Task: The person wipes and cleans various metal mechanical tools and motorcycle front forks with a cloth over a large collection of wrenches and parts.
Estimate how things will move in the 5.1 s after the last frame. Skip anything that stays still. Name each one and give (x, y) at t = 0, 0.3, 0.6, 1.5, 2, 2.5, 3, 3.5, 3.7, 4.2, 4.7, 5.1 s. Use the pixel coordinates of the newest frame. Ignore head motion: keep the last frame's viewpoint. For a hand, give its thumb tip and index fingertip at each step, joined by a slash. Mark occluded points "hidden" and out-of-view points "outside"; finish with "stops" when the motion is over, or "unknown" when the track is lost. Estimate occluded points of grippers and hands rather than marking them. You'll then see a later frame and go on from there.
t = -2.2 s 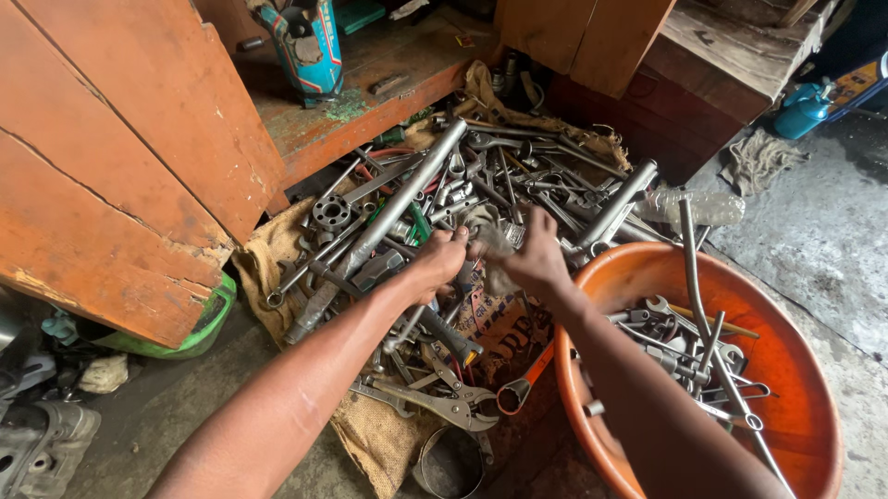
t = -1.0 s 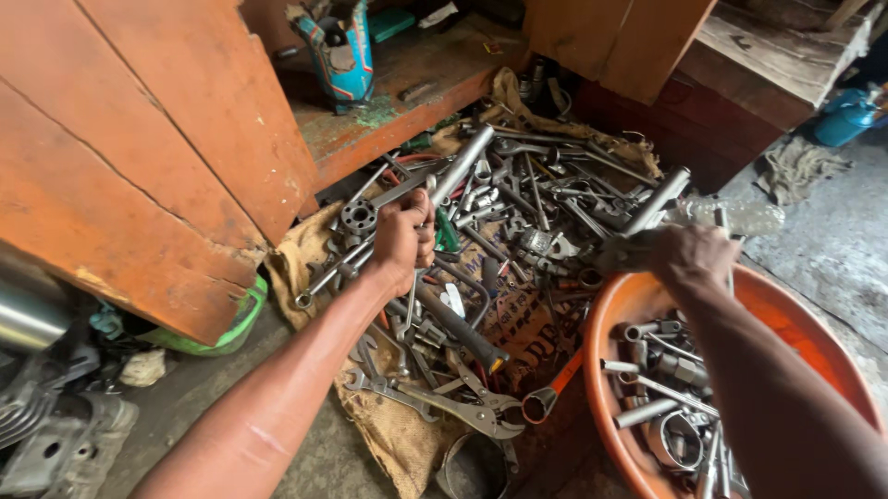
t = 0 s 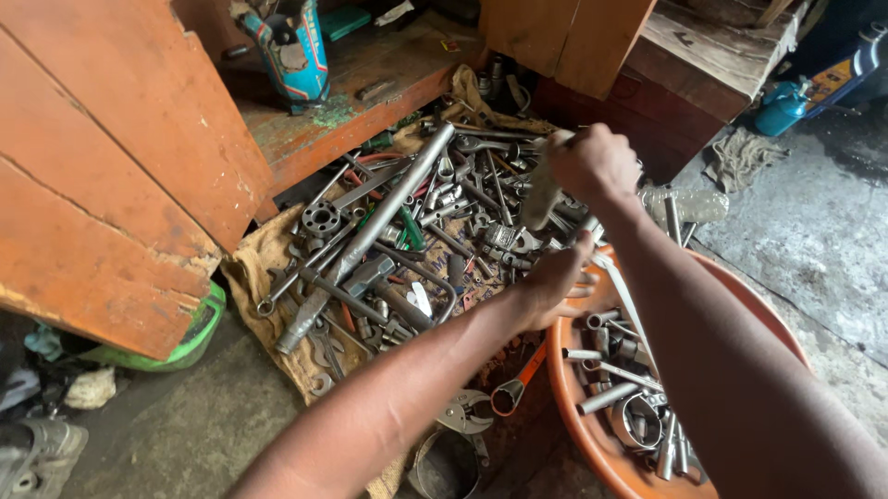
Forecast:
dirty grey cloth: (544, 187) (508, 221) (496, 225) (477, 252) (486, 255) (475, 239) (450, 216) (459, 229) (441, 222) (455, 223) (436, 209) (470, 204)
large chrome socket: hidden hidden hidden hidden (407, 223) (422, 209) (437, 187) (441, 205) (443, 212) (447, 231) (440, 240) (435, 247)
left hand: (573, 236)/(588, 261) (437, 241)/(435, 227) (343, 232)/(357, 223) (392, 235)/(412, 208) (397, 216)/(384, 198) (406, 191)/(420, 187) (432, 189)/(461, 198) (445, 144)/(450, 147) (418, 172)/(432, 193) (445, 191)/(471, 225) (421, 188)/(444, 204) (452, 224)/(463, 225)
right hand: (559, 140)/(572, 172) (507, 169)/(524, 170) (476, 198)/(477, 193) (479, 247)/(464, 235) (483, 224)/(484, 230) (483, 220)/(484, 213) (435, 183)/(447, 199) (457, 198)/(445, 213) (462, 201)/(440, 210) (469, 206)/(463, 208) (436, 208)/(426, 226) (488, 195)/(475, 199)

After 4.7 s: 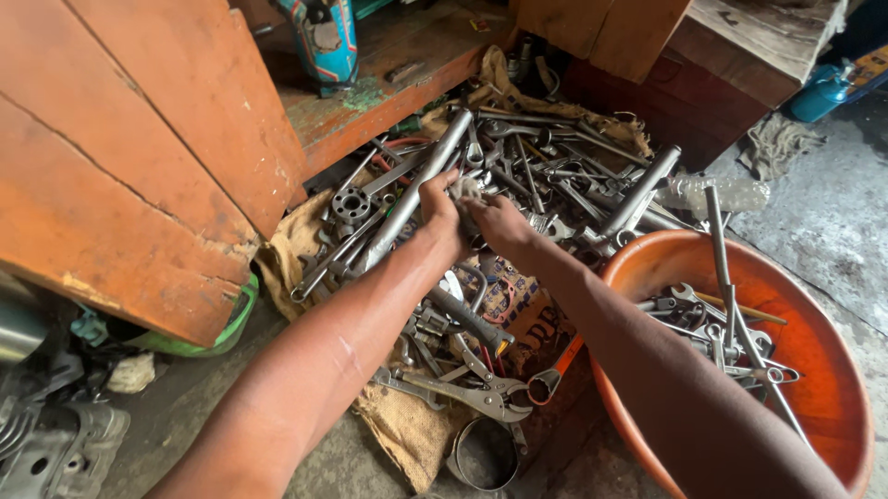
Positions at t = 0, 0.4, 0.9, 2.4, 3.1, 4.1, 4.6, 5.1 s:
dirty grey cloth: (469, 201) (506, 195) (468, 183) (479, 200) (486, 221) (488, 206) (493, 221) (501, 214)
large chrome socket: (474, 233) (469, 240) hidden hidden (440, 195) hidden hidden (497, 200)
left hand: (454, 179)/(478, 196) (487, 217)/(497, 217) (477, 226)/(456, 174) (429, 165)/(458, 182) (427, 169)/(436, 193) (472, 215)/(470, 213) (493, 192)/(479, 207) (497, 207)/(478, 203)
right hand: (469, 200)/(458, 219) (524, 185)/(511, 190) (466, 187)/(459, 188) (477, 200)/(474, 194) (513, 176)/(516, 183) (512, 147)/(483, 176) (515, 156)/(487, 177) (525, 159)/(509, 186)

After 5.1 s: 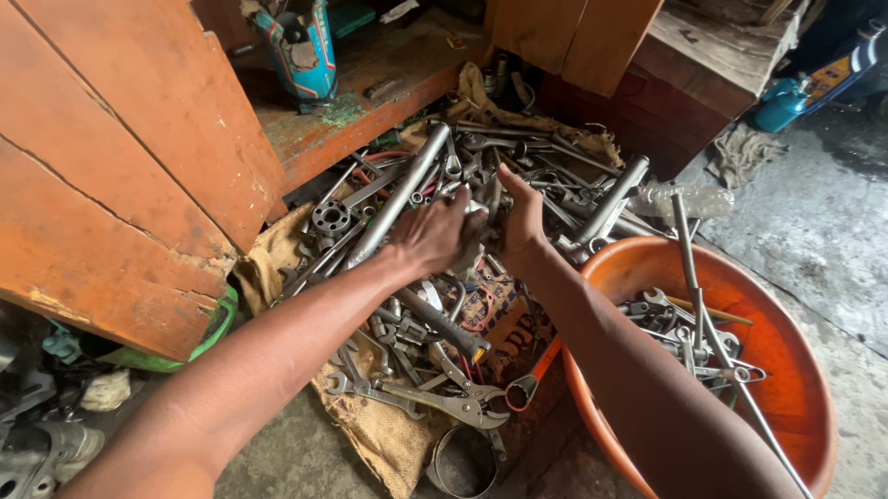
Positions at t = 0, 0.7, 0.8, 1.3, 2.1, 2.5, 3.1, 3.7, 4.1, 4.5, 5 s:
dirty grey cloth: (480, 225) (464, 245) (470, 240) (501, 245) (516, 246) (489, 262) (491, 271) (484, 261) (497, 221) (529, 228) (526, 223)
large chrome socket: (476, 211) (483, 199) (477, 195) (426, 210) hidden hidden hidden hidden hidden hidden hidden
long double-ended ring spanner: hidden hidden hidden hidden hidden hidden (328, 269) (325, 244) (474, 247) (485, 256) (453, 247)
left hand: (475, 217)/(458, 213) (471, 178)/(468, 190) (449, 173)/(452, 204) (430, 188)/(417, 212) (441, 180)/(433, 189) (322, 251)/(314, 246) (314, 267)/(315, 272) (327, 239)/(321, 237) (476, 248)/(481, 250) (471, 259)/(467, 280) (436, 245)/(420, 263)
right hand: (502, 171)/(488, 197) (522, 158)/(497, 168) (500, 159)/(487, 153) (541, 205)/(532, 185) (538, 233)/(530, 211) (515, 240)/(500, 237) (506, 242)/(488, 254) (505, 232)/(480, 251) (546, 191)/(530, 194) (568, 176)/(548, 178) (556, 193)/(534, 197)

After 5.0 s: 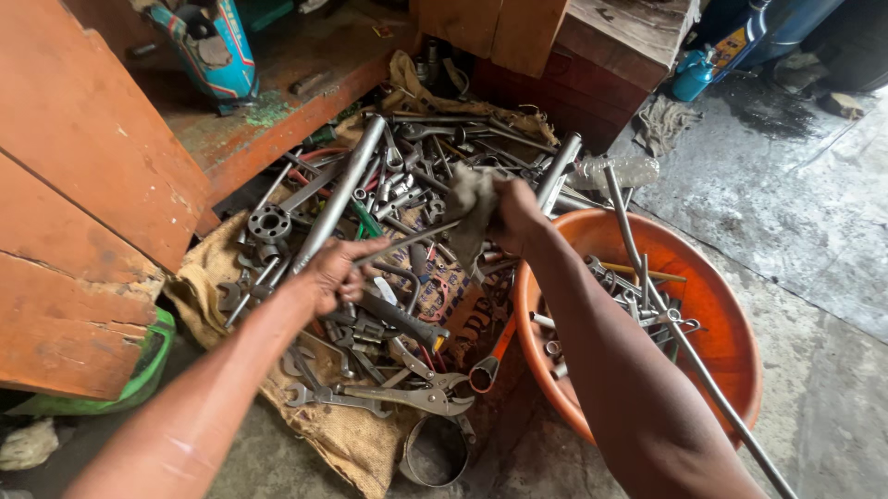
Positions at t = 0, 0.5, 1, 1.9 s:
dirty grey cloth: (473, 211) (483, 239) (474, 224) (425, 271)
long double-ended ring spanner: (402, 243) (376, 234) (436, 240) (410, 195)
left hand: (385, 243)/(370, 263) (358, 231)/(334, 249) (421, 242)/(415, 269) (395, 251)/(397, 258)
right hand: (499, 178)/(478, 184) (487, 211)/(478, 224) (486, 174)/(473, 179) (438, 237)/(431, 240)

